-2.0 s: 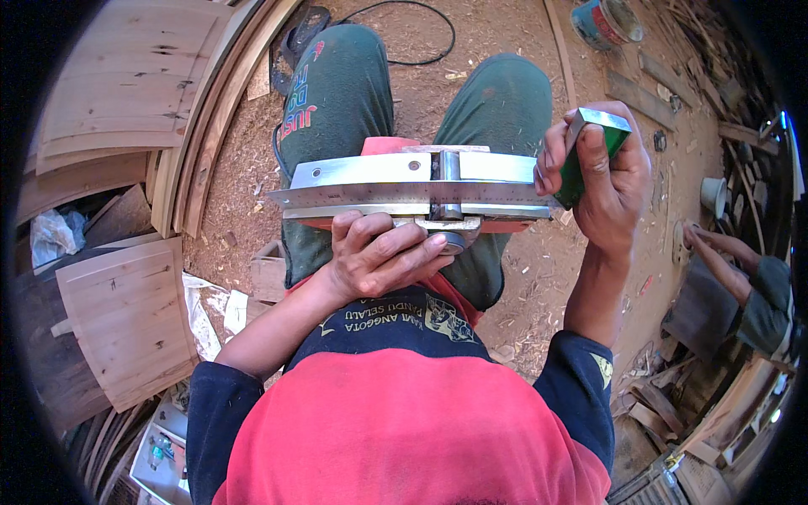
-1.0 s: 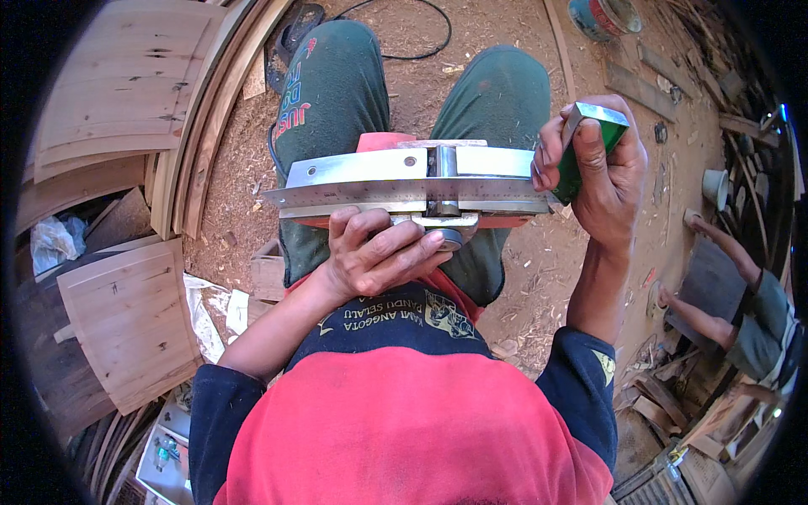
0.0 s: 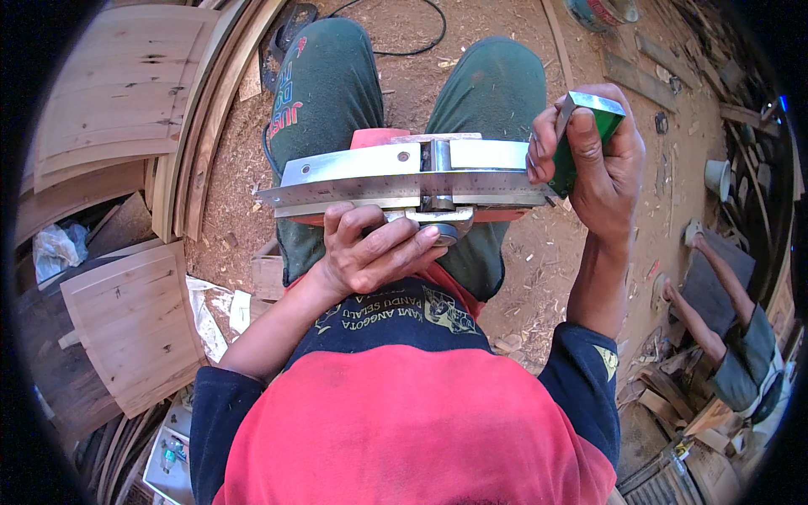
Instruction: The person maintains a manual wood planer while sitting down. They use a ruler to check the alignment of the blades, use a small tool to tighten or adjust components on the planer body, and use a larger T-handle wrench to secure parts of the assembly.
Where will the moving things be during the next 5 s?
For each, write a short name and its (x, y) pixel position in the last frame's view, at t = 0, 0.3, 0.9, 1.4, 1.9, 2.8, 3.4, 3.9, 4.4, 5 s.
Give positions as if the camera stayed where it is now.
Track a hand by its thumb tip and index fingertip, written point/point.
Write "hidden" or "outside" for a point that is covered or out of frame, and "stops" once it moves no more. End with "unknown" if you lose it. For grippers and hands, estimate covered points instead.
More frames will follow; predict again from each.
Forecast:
steel try square with green handle: (461, 184) (462, 184) (462, 182) (462, 183) (464, 184) (466, 136) stops
right hand: (580, 115)/(562, 100) (579, 114)/(563, 101) (580, 115)/(562, 99) (579, 114)/(565, 98) (581, 116)/(565, 101) (562, 63)/(545, 58) (556, 60)/(537, 55) unknown

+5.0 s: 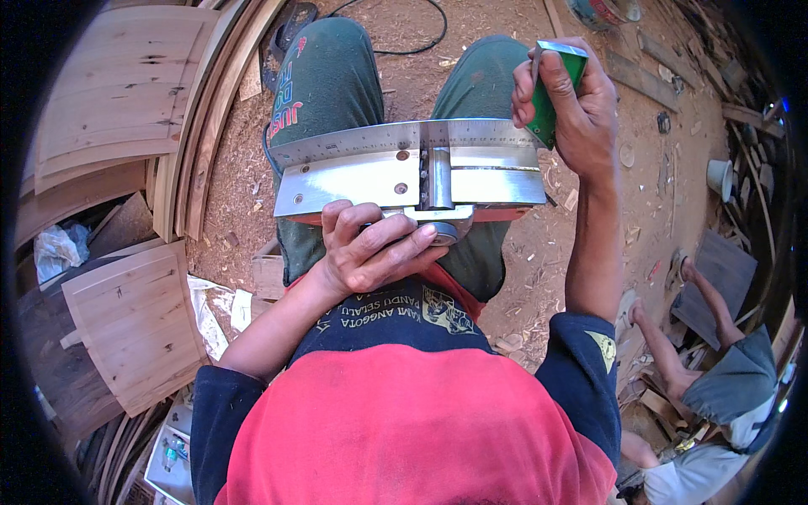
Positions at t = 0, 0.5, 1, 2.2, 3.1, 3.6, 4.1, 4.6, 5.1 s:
steel try square with green handle: (460, 133) (459, 132) (461, 132) (450, 66) stops
left hand: (431, 243)/(433, 231) (430, 244)/(433, 230) (430, 243)/(438, 230) (430, 242)/(438, 233) (432, 241)/(437, 231) (432, 242)/(435, 231) (431, 243)/(436, 231) (430, 244)/(436, 231) (425, 247)/(449, 235)
right hand: (546, 57)/(525, 53) (548, 57)/(531, 60) (545, 57)/(527, 55) (539, 51)/(549, 42) (455, 148)/(433, 149) (459, 148)/(425, 150) (455, 151)/(428, 148) (459, 198)/(436, 194) (441, 147)/(435, 141)

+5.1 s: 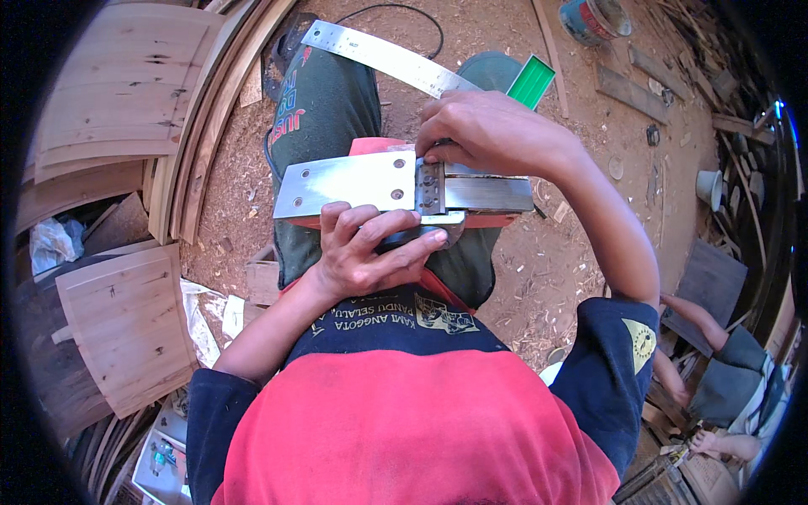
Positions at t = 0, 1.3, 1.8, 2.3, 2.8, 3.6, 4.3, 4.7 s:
steel try square with green handle: (442, 81) (442, 81) (442, 81) (444, 84) (466, 75) (448, 144) stops
right hand: (436, 156)/(429, 151) (443, 154)/(429, 153) (443, 153)/(429, 156) (522, 66)/(542, 37) (610, 58)/(584, 45) (552, 72)/(530, 64) (551, 73)/(531, 68) (546, 71)/(526, 63)

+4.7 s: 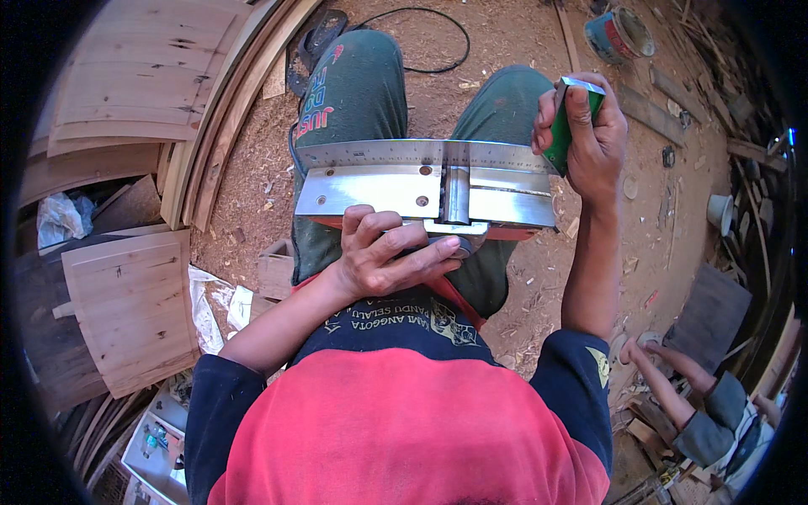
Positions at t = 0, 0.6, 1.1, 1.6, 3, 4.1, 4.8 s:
steel try square with green handle: (473, 154) (474, 155) (474, 154) (474, 155) (476, 155) (480, 191) (481, 199)
right hand: (576, 91)/(556, 80) (575, 93)/(555, 82) (575, 92)/(555, 85) (577, 91)/(560, 88) (576, 90)/(559, 86) (601, 120)/(578, 102) (603, 135)/(578, 118)

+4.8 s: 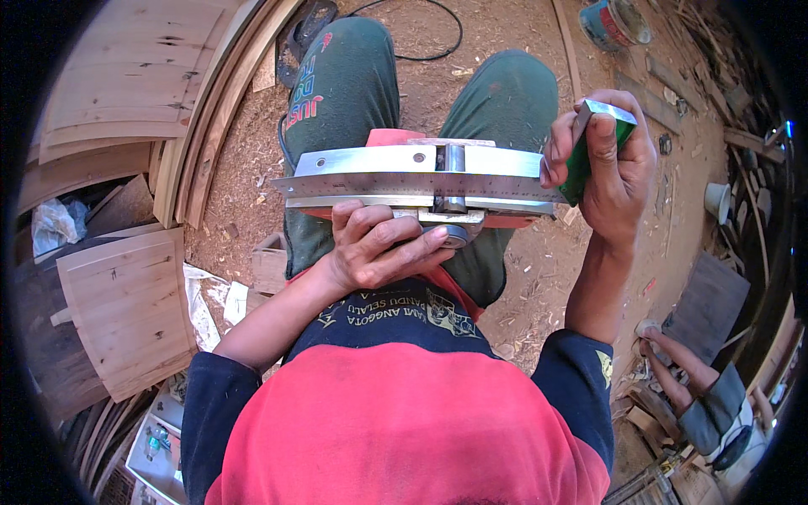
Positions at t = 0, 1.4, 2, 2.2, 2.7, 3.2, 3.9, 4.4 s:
steel try square with green handle: (477, 186) (477, 186) (477, 188) (477, 188) (478, 189) (479, 190) (480, 191) (465, 94)

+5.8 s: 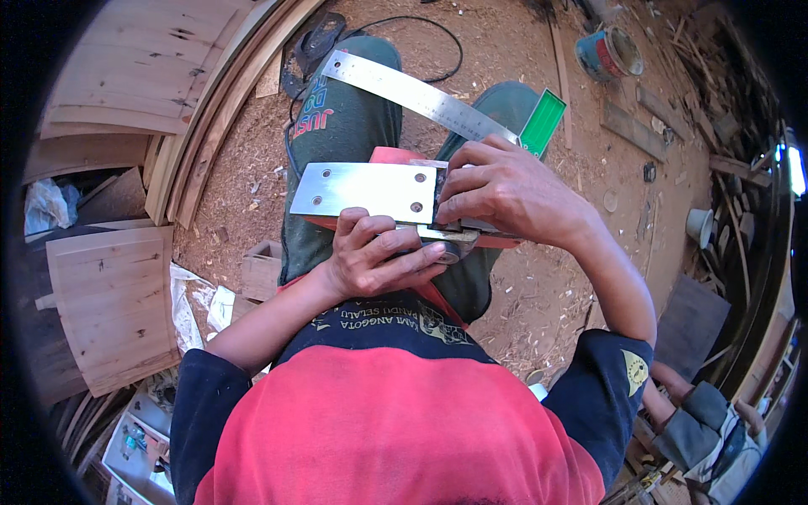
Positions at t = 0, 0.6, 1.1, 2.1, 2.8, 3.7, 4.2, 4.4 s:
right hand: (467, 220)/(446, 218) (467, 224)/(443, 220) (466, 207)/(447, 197) (466, 172)/(444, 174) (458, 173)/(449, 164) (456, 176)/(455, 170) (452, 219)/(451, 210) (450, 217)/(450, 207)

